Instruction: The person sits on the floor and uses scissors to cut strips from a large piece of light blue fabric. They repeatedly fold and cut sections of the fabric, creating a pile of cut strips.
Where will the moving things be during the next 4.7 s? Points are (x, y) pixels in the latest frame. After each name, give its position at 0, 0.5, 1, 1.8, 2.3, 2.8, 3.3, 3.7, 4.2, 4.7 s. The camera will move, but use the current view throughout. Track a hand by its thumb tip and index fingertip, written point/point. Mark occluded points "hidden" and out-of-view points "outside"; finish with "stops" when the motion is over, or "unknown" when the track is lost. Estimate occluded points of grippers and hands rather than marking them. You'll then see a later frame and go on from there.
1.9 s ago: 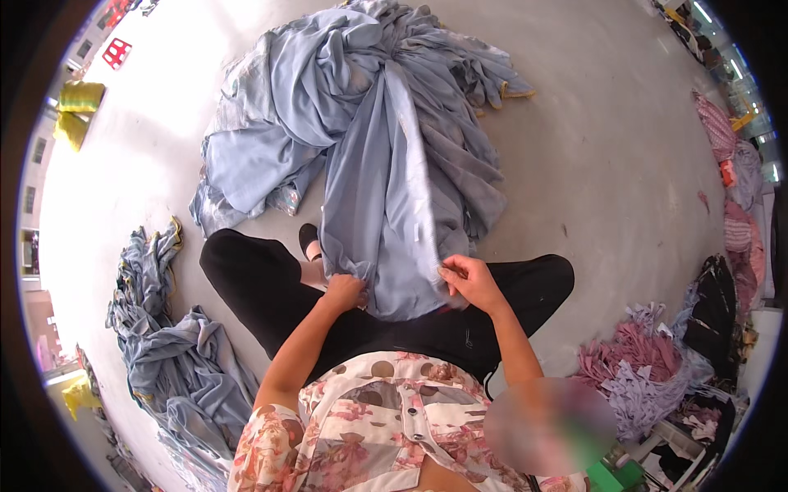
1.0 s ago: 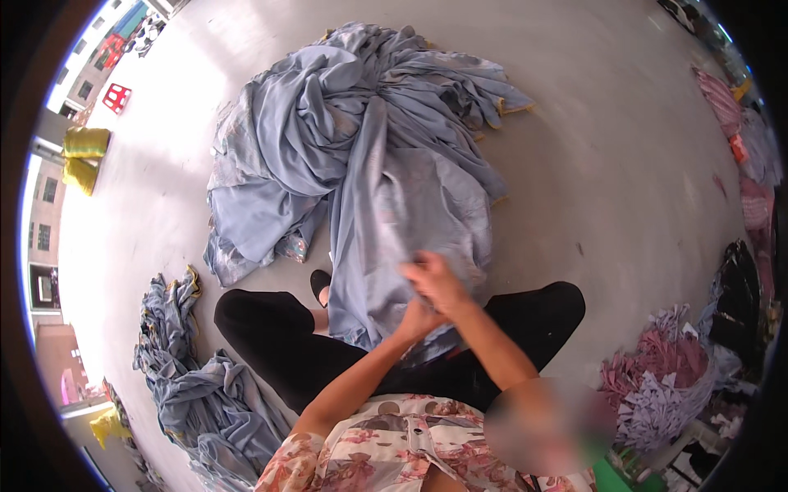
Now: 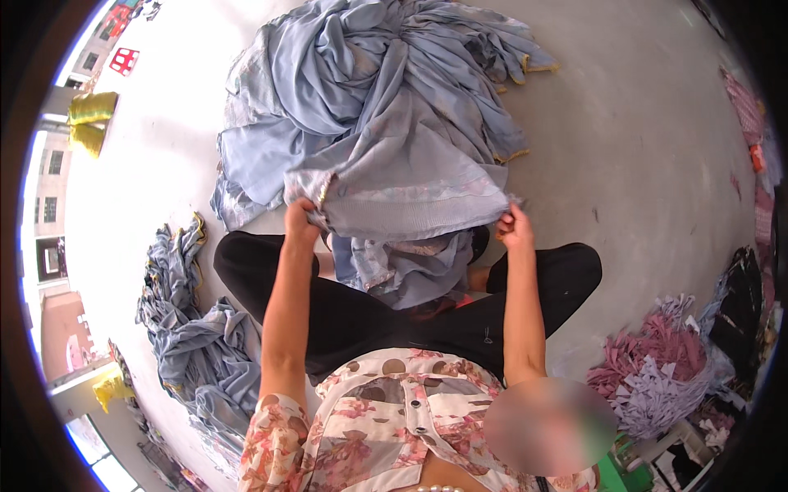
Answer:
light blue patterned fabric piece: (404, 172) (394, 190) (369, 197) (391, 190) (381, 193) (376, 187) (371, 185) (364, 190) (360, 187) (357, 188)
small orange-handled scissors: (508, 219) (472, 281) (428, 276) (508, 254) (456, 258) (403, 251) (399, 248) (398, 249) (403, 241) (402, 241)
left hand: (311, 204)/(316, 192) (336, 233)/(328, 231) (381, 256)/(390, 246) (303, 228)/(319, 212) (326, 229)/(348, 216) (330, 230)/(355, 218) (331, 229)/(358, 221) (355, 250)/(367, 236) (358, 242)/(365, 243) (375, 244)/(386, 243)
right hand: (510, 200)/(508, 204) (472, 254)/(474, 264) (396, 276)/(410, 281) (501, 235)/(502, 245) (450, 245)/(448, 225) (398, 257)/(408, 245) (396, 254)/(404, 242) (394, 254)/(402, 243) (400, 249)/(411, 237) (400, 247)/(410, 235)

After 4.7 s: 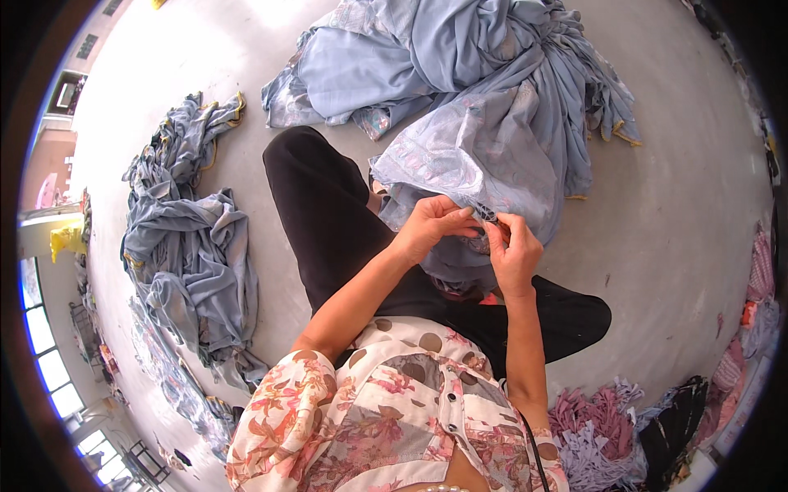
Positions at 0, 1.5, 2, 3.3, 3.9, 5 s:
light blue patterned fabric piece: (477, 150) (473, 155) (474, 160) stops
small orange-handled scissors: (491, 219) (510, 232) (518, 238) (527, 262) (509, 240) (519, 241)
left hand: (467, 209)/(473, 213) (488, 232)/(491, 223) (491, 246)/(494, 236) (454, 224)/(462, 202) (471, 221)/(468, 204) (487, 242)/(485, 223)
right hand: (487, 224)/(501, 217) (502, 233)/(512, 230) (511, 231)/(519, 230) (527, 262)/(528, 252) (506, 244)/(517, 237) (511, 232)/(521, 230)

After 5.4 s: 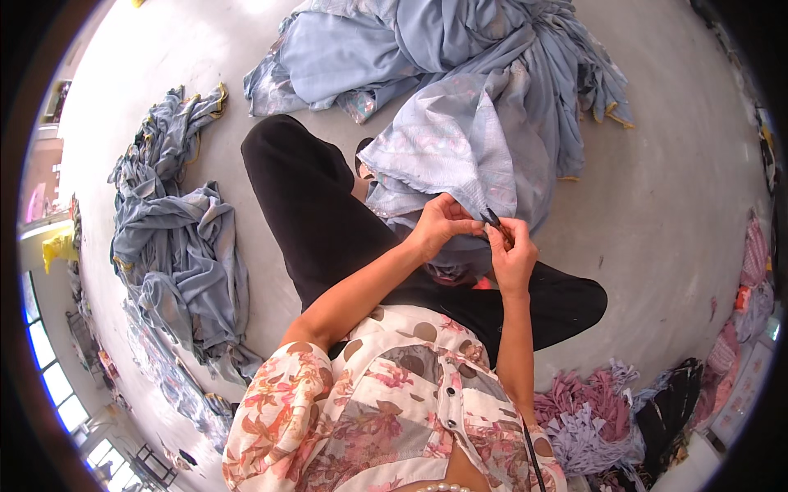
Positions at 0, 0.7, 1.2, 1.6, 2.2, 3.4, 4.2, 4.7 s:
small orange-handled scissors: (497, 224) (511, 232) (560, 255) (547, 233) (497, 215) (490, 211) (525, 205) (569, 216)
left hand: (478, 225)/(474, 205) (495, 244)/(497, 224) (438, 199)/(436, 190) (455, 197)/(443, 194) (475, 213)/(470, 200) (480, 226)/(481, 210) (481, 228)/(483, 210) (478, 221)/(477, 201)
right hand: (492, 227)/(502, 224) (497, 226)/(505, 223) (551, 249)/(555, 249) (539, 234)/(548, 231) (493, 210)/(502, 209) (484, 213)/(496, 210) (515, 208)/(522, 206) (563, 208)/(568, 207)

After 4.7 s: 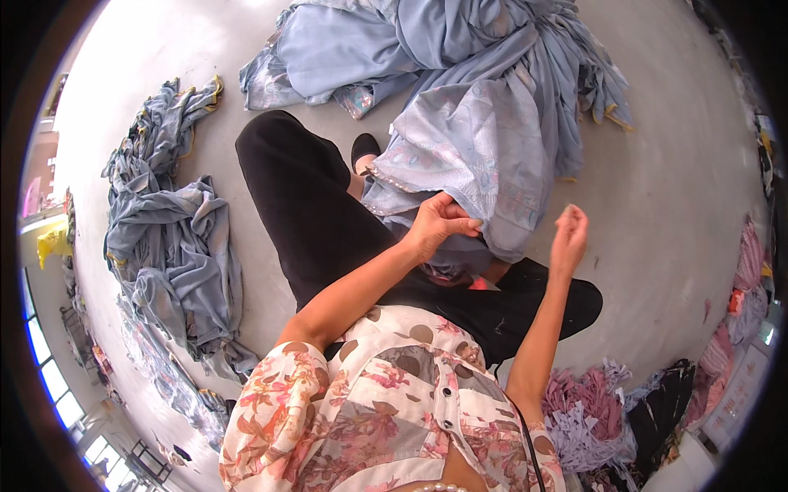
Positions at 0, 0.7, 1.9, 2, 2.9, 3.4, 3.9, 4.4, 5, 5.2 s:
light blue patterned fabric piece: (470, 150) (473, 149) (473, 147) (473, 147) (472, 146) (472, 146) (458, 146) (476, 171) (520, 154) (537, 149)
small orange-handled scissors: (568, 219) (493, 219) (508, 219) (491, 220) (492, 212) (490, 210) (505, 217) (569, 235) (546, 256) (537, 263)
left hand: (476, 223)/(477, 202) (472, 217)/(470, 196) (474, 221)/(474, 198) (473, 222)/(474, 199) (476, 227)/(477, 204) (475, 228)/(478, 203) (485, 240)/(488, 214) (448, 216)/(443, 200) (468, 179)/(469, 164) (520, 210)/(511, 191)
right hand: (563, 210)/(567, 210) (486, 224)/(501, 218) (498, 218)/(507, 215) (485, 223)/(498, 218) (486, 213)/(497, 212) (484, 211)/(495, 207) (493, 210)/(500, 208) (557, 235)/(558, 236) (551, 216)/(550, 212) (541, 216)/(541, 210)

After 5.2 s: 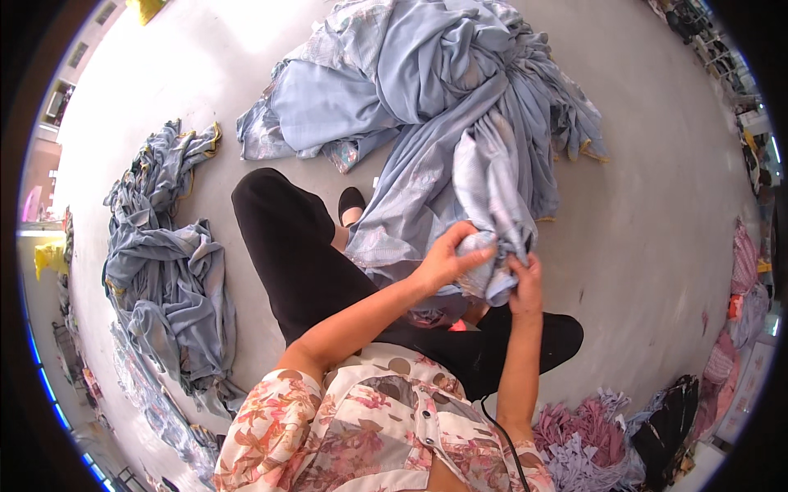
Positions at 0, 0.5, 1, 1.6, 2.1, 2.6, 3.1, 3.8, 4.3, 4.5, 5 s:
light blue patterned fabric piece: (492, 197) (486, 188) (435, 35) (394, 57) (394, 57) (394, 57) hidden hidden hidden hidden hidden
light blue patterned fabric piece: (400, 215) (400, 215) (400, 215) (450, 212) (452, 231) (446, 222) (440, 224) (422, 173) (430, 200) stops
small orange-handled scissors: (514, 301) (492, 320) (497, 291) (494, 277) (489, 286) (485, 294) (492, 283) (439, 137) (457, 279) (442, 286) (560, 309)
thin blue fabric strip: hidden hidden hidden hidden hidden hidden hidden hidden hidden (424, 286) (503, 297)
left hand: (486, 252)/(479, 236) (468, 246)/(461, 241) (420, 64)/(411, 55) (472, 259)/(465, 234) (435, 309)/(436, 255) (401, 243)/(403, 233) (380, 234)/(377, 231) (443, 263)/(454, 255) (418, 261)/(435, 265) (419, 265)/(431, 271) (405, 259)/(406, 268)
right hand: (510, 257)/(511, 251) (483, 315)/(479, 312) (490, 283)/(485, 286) (494, 279)/(481, 268) (485, 261)/(484, 245) (498, 266)/(490, 263) (483, 277)/(490, 275) (443, 148)/(439, 132) (449, 277)/(454, 277) (427, 282)/(438, 277) (558, 294)/(556, 303)

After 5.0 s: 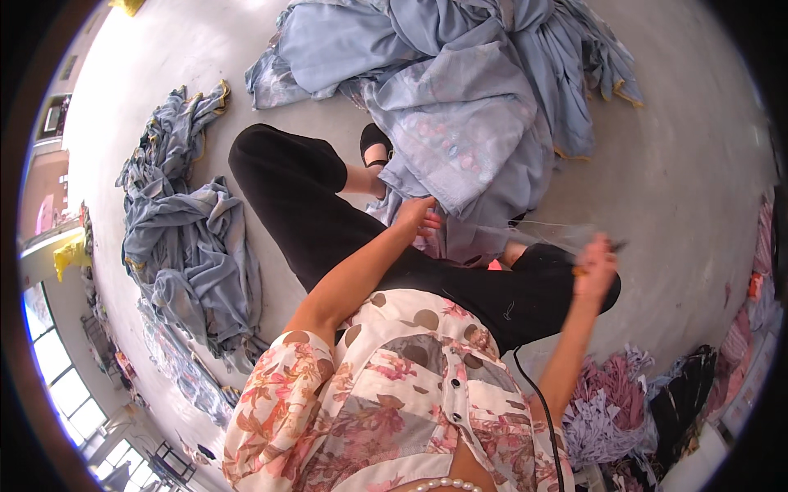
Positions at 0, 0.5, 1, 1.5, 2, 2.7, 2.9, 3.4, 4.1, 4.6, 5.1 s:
light blue patterned fabric piece: (458, 133) (466, 128) (471, 128) (475, 139) (468, 134) (466, 127) (479, 135) (478, 143) (472, 129) stops
small orange-handled scissors: (601, 256) (696, 326) (475, 210) (573, 215) (483, 213) (476, 204) (556, 237) (574, 252) (508, 205) (494, 193) (525, 191)
left hand: (436, 196)/(437, 206) (453, 183)/(440, 194) (433, 121)/(432, 134) (370, 68)/(375, 69) (371, 112)/(370, 111) (370, 109)/(375, 108) (391, 126)/(395, 122) (434, 164)/(445, 172) (453, 162)/(461, 170) (456, 162)/(460, 175) (460, 166)/(466, 178)
right hand: (600, 239)/(596, 249) (696, 318)/(702, 324) (464, 207)/(478, 205) (567, 213)/(572, 213) (481, 218)/(488, 204) (479, 210)/(482, 207) (556, 238)/(557, 231) (576, 254)/(576, 246) (507, 206)/(514, 201) (491, 195)/(500, 192) (512, 189)/(518, 186)

